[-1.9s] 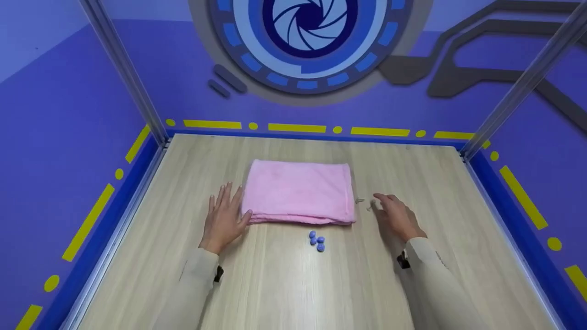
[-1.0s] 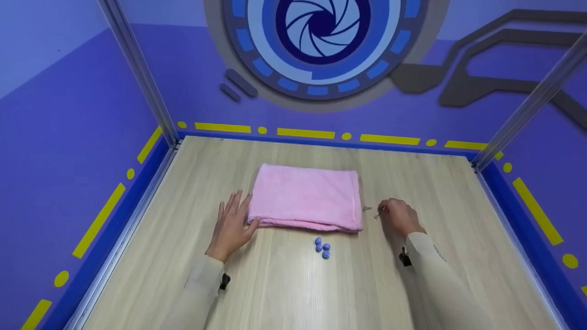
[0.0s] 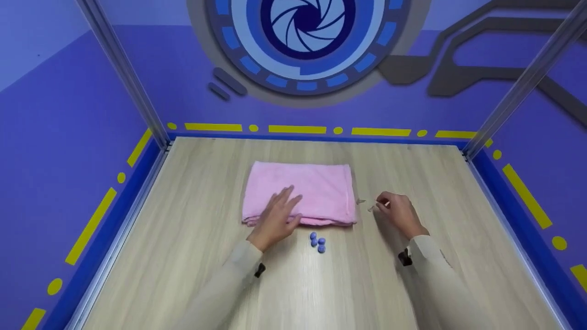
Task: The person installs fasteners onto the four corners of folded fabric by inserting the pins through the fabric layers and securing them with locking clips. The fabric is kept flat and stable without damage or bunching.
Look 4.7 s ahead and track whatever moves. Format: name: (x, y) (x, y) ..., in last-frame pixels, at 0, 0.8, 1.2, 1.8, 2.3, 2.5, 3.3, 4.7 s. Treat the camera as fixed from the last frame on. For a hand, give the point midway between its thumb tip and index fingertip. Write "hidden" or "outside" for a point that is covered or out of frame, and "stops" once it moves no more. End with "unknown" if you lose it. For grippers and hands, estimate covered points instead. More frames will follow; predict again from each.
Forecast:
small clear-headed pin: (377, 202) (381, 206) (384, 209) (371, 207) (358, 203) (352, 199) (341, 196) (339, 196)
left hand: (304, 209) (347, 233) (349, 234) (349, 215) (345, 205) (342, 202) stops
right hand: (380, 207) (385, 212) (387, 215) (374, 211) (363, 207) (358, 205) (345, 194) (340, 198)

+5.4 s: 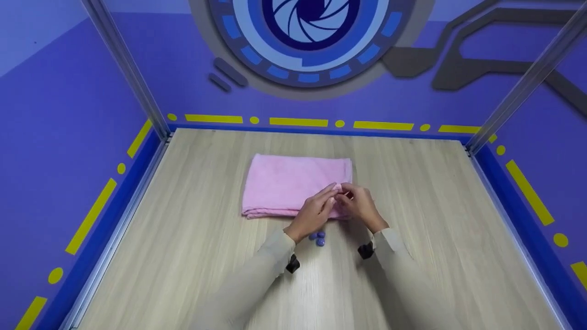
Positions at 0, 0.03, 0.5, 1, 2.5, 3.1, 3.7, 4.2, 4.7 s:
blue round locking clip: (321, 235) (321, 235) (321, 235) (321, 235) (322, 234) (320, 194) (323, 190) (326, 192) (327, 193)
left hand: (339, 197) (339, 197) (334, 197) (320, 211) (329, 236) (326, 196) (329, 192) stops

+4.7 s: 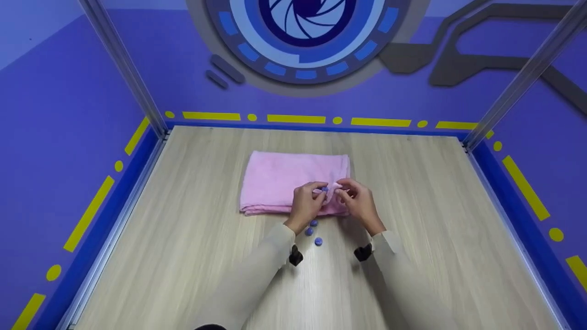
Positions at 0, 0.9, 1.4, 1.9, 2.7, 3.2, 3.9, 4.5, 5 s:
left hand: (330, 191) (330, 190) (331, 190) (332, 192) (331, 204) (332, 203) (311, 170) (290, 170) (283, 174)
right hand: (339, 191) (340, 190) (340, 189) (340, 190) (340, 188) (340, 187) (352, 190) (359, 195) (358, 197)

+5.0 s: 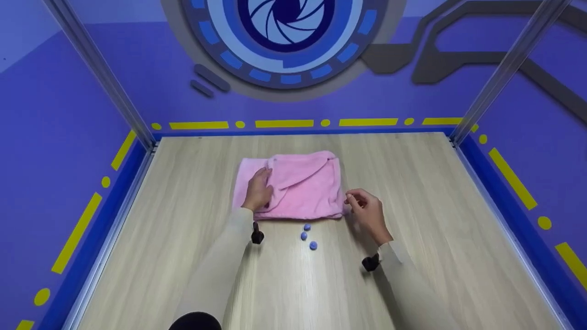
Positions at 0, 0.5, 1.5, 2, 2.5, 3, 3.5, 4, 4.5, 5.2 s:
small clear-headed pin: hidden hidden (357, 199) (357, 199) (358, 198) (357, 200) (363, 200) (373, 195) (378, 197) (378, 197)
left hand: (274, 180) (276, 187) (271, 193) (270, 201) (269, 205) (280, 206) (314, 206) (333, 218) (340, 227) (339, 226)
right hand: (350, 198) (350, 198) (357, 201) (361, 201) (361, 203) (362, 205) (366, 203) (376, 200) (381, 201) (381, 203)

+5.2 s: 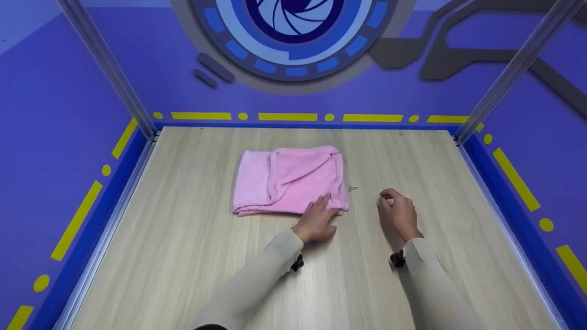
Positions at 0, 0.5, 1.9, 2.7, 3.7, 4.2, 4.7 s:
small clear-headed pin: (381, 194) (380, 194) (348, 183) (333, 184) (328, 185) (328, 188) hidden
left hand: (341, 222) (339, 208) (327, 192) (327, 190) (328, 190) (330, 191) (326, 188)
right hand: (383, 200) (381, 198) (351, 186) (338, 182) (333, 184) (331, 185) (330, 190)

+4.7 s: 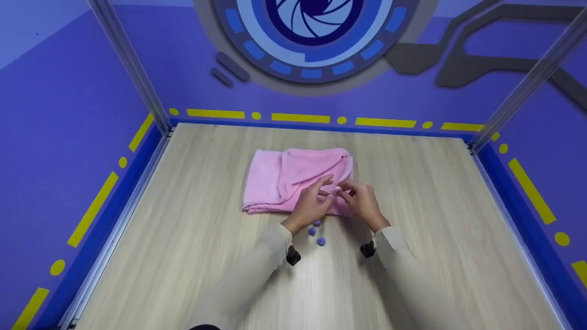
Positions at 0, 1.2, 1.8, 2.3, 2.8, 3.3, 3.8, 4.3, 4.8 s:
blue round locking clip: (317, 224) (319, 223) (323, 206) (319, 192) (323, 192) (325, 192) (323, 190) (326, 191) (330, 192)
left hand: (336, 190) (324, 226) (329, 209) (326, 194) stops

